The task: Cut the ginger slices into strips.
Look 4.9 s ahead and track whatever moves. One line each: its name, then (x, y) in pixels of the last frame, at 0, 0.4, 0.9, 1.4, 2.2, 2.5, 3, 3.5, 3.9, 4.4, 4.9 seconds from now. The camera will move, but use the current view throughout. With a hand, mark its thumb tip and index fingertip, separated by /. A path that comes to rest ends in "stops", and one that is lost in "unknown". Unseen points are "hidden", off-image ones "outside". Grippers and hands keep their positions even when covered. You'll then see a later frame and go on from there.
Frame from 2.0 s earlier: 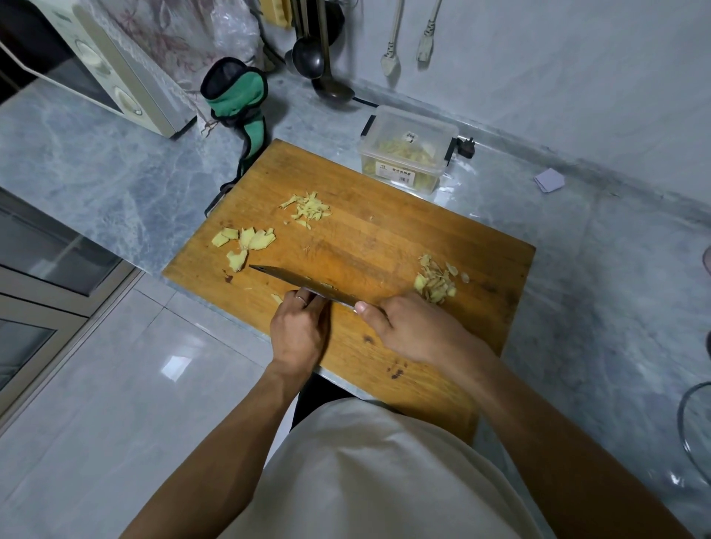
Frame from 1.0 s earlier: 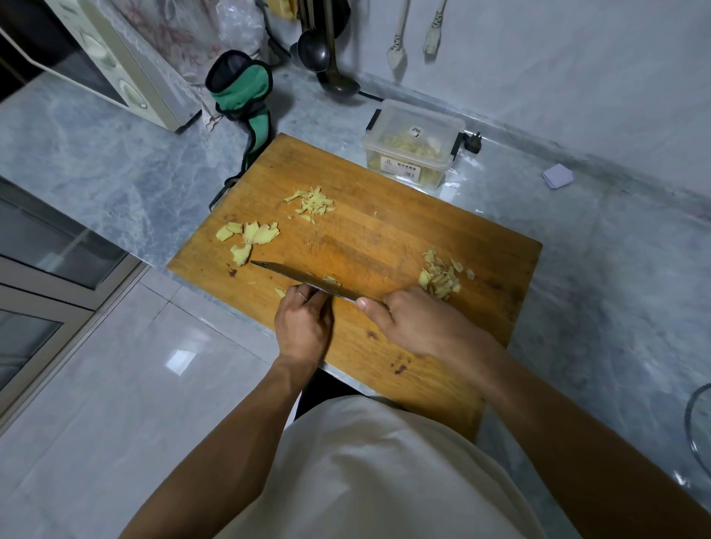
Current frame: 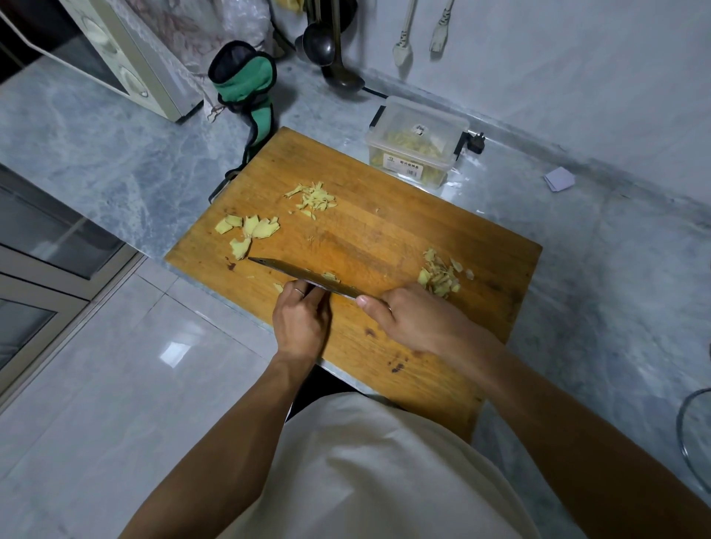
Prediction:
right hand: (357, 293)/(383, 325) (355, 296)/(380, 325) (358, 293)/(396, 321) (367, 296)/(400, 324) (360, 295)/(391, 319) (360, 290)/(401, 316) (359, 289)/(394, 316) (360, 289)/(402, 314) (355, 293)/(388, 317) (361, 286)/(405, 314) (357, 293)/(391, 316)

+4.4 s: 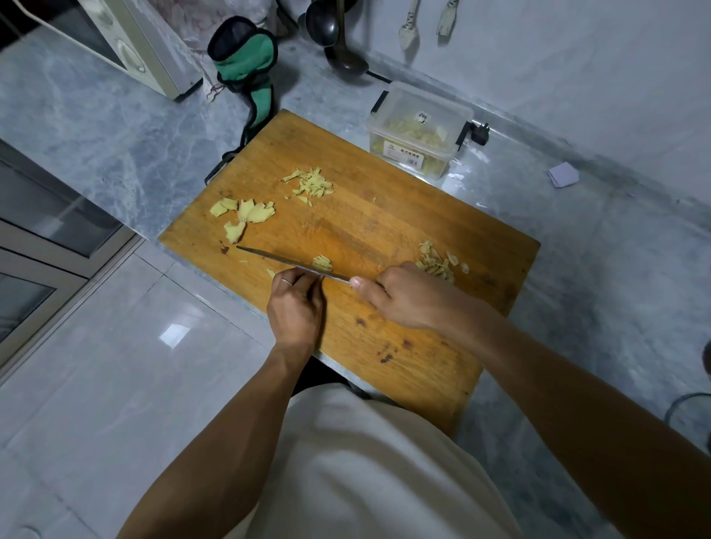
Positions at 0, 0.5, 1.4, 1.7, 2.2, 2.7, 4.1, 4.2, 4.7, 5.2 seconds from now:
right hand: (352, 276)/(395, 305) (348, 282)/(382, 307) (346, 282)/(381, 310) (347, 278)/(386, 308) (345, 279)/(379, 310) (349, 275)/(391, 304) (345, 269)/(389, 297) (345, 272)/(388, 300) stops

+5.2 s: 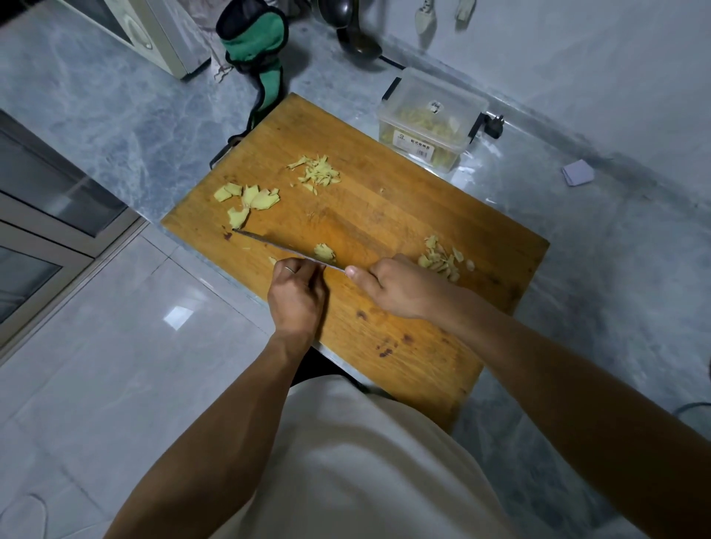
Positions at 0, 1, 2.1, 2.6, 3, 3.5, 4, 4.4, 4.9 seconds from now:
left hand: (313, 269)/(317, 269) (313, 271)/(315, 269) (315, 268)/(316, 268) (315, 270)/(317, 269) (314, 273)/(315, 270) (314, 272)/(315, 272) (312, 274)/(313, 272) (320, 277)/(317, 271) (322, 283)/(319, 282)

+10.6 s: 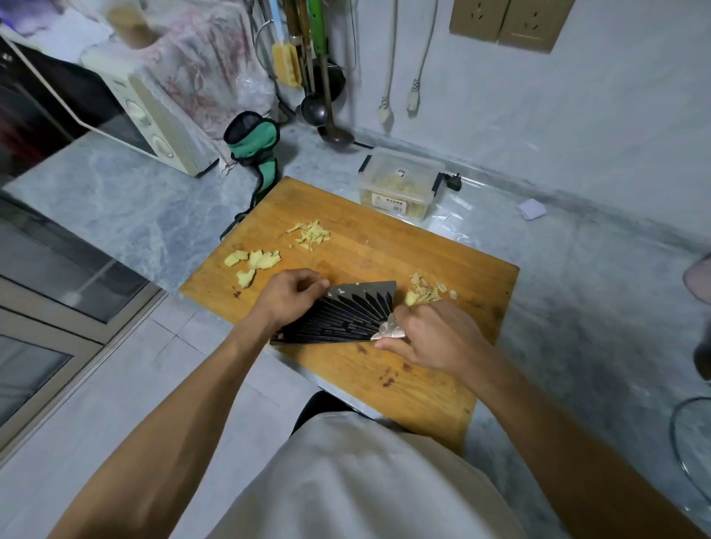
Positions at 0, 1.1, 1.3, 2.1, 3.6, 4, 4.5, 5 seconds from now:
cleaver with black patterned blade: (347, 316) (354, 315) (355, 315) (361, 275) (334, 241) (345, 249) (350, 243) (339, 235)
left hand: (328, 282)/(327, 289) (291, 314)/(323, 287) (278, 313)/(302, 295) (275, 312)/(281, 278) (270, 246)/(274, 238) (283, 253)/(286, 248) (276, 249)/(280, 246) (265, 276)/(270, 267)
right hand: (374, 341)/(405, 321) (375, 338)/(410, 323) (381, 336)/(416, 324) (388, 291)/(406, 329) (362, 221)/(379, 222) (376, 230)/(393, 233) (384, 242)/(395, 235) (368, 260)/(388, 272)

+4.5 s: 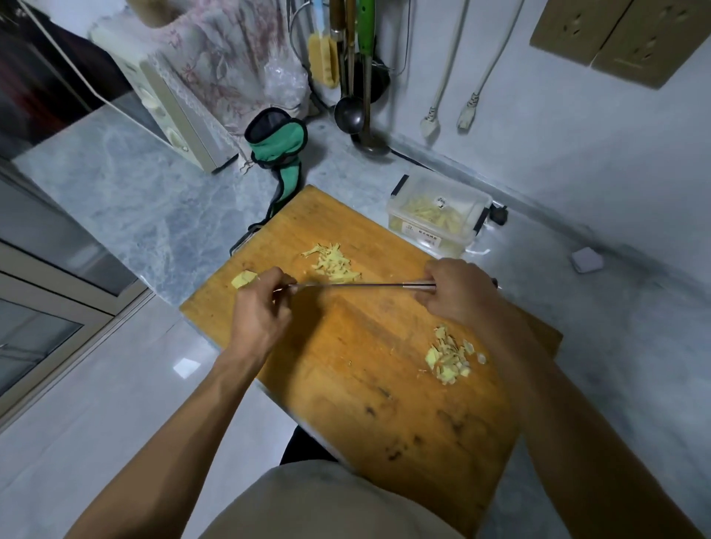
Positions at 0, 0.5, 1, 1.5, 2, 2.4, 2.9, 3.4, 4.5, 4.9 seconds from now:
cleaver with black patterned blade: (372, 287) (361, 283) (353, 288) (376, 305) (361, 331) (354, 336) (351, 340) (354, 339) (322, 288) (330, 284)
broad yellow ginger slices: (275, 286) (275, 286) (284, 283) (299, 327) (285, 339) (285, 336) (283, 335) (294, 341) (299, 358) (324, 363)
left hand: (288, 288)/(293, 286) (273, 313)/(280, 303) (278, 284)/(278, 278) (293, 328)/(294, 323) (266, 350)/(267, 321) (285, 346)/(274, 333) (268, 338)/(271, 331) (286, 341)/(281, 338) (289, 354)/(292, 342) (328, 357)/(328, 358)
right hand: (411, 291)/(425, 284) (391, 316)/(412, 334) (376, 330)/(397, 357) (396, 347)/(415, 382) (385, 376)/(404, 407) (378, 380)/(395, 410) (375, 385)/(393, 418) (378, 385)/(395, 420) (310, 356)/(330, 354) (329, 360)/(340, 364)

